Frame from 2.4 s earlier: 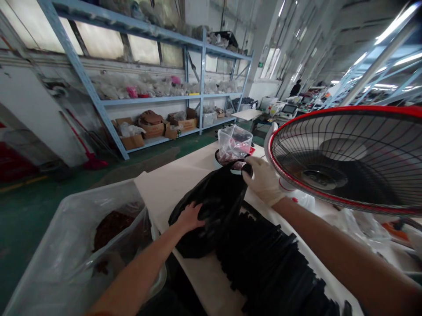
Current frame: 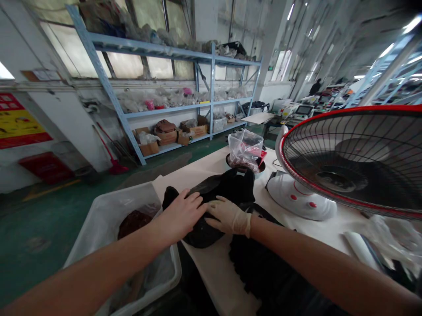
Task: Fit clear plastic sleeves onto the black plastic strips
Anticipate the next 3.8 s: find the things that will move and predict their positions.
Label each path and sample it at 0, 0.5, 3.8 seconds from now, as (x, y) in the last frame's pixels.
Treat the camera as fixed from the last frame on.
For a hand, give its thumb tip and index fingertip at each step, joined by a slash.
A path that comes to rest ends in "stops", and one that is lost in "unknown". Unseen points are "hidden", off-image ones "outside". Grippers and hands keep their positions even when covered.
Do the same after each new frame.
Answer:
black plastic bag: (210, 200) (215, 203) (210, 210)
left hand: (193, 220)/(202, 209) (194, 230)/(193, 228) outside
right hand: (208, 217)/(205, 209) (220, 247)/(218, 239) unknown

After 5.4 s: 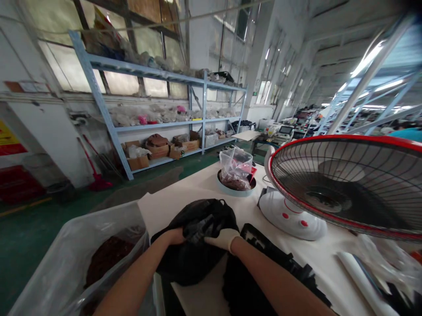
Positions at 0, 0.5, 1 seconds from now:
black plastic bag: (193, 246) (200, 233) (200, 224)
right hand: (208, 241)/(219, 237) (235, 211)/(239, 196) (235, 198)/(238, 196)

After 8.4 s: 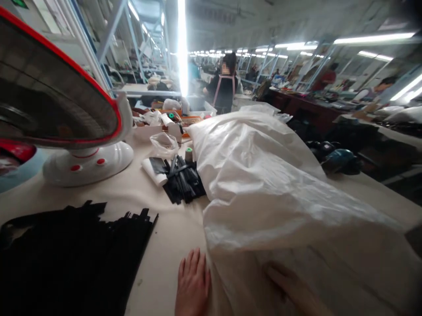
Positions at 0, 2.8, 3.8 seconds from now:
large white sack: (280, 197) (350, 272) outside
left hand: (202, 271)/(205, 254) outside (163, 282)/(157, 271)
right hand: (264, 267)/(264, 280) outside outside

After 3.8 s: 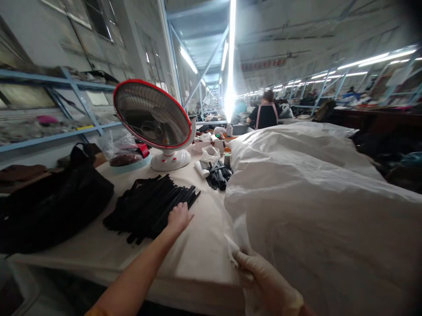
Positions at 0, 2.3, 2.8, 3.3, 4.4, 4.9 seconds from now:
bunch of clear plastic sleeves: (239, 241) hidden (297, 277) (286, 254) (276, 264) (265, 269)
handful of black strips: (188, 202) (208, 258) (229, 253) (225, 250) (244, 245) (239, 245)
black plastic strip: hidden (223, 278) (250, 282) (248, 280) (228, 237) (228, 237)
left hand: (199, 210)/(197, 208) (205, 293)/(204, 295) (234, 294)/(232, 294) (233, 285)/(228, 287) (248, 273)/(242, 269) (247, 277)/(242, 269)

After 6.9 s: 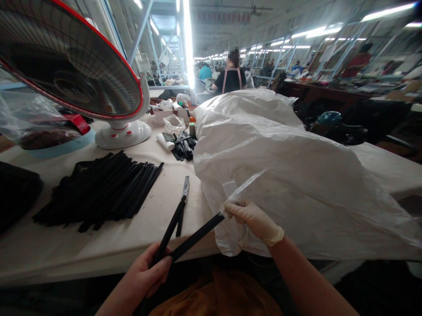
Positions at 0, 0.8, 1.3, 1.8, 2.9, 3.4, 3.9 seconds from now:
bunch of clear plastic sleeves: (230, 219) (225, 224) (207, 230) (210, 212) (199, 201) (198, 205) (200, 209)
handful of black strips: (169, 233) (175, 230) (181, 214) (168, 220) (176, 202) (172, 198) (186, 203)
black plastic strip: (196, 237) (194, 234) (202, 211) (192, 216) (182, 197) (180, 194) (186, 185)
left hand: (176, 254)/(172, 256) (175, 249)/(174, 248) (186, 233)/(184, 231) (183, 236)/(181, 238) (179, 210)/(182, 210) (184, 201)/(186, 204) (192, 213)/(193, 215)
right hand: (223, 204)/(229, 215) (210, 218)/(214, 225) (202, 212)/(198, 215) (194, 210)/(188, 217) (195, 188)/(196, 191) (194, 193)/(190, 198) (193, 215)/(192, 221)

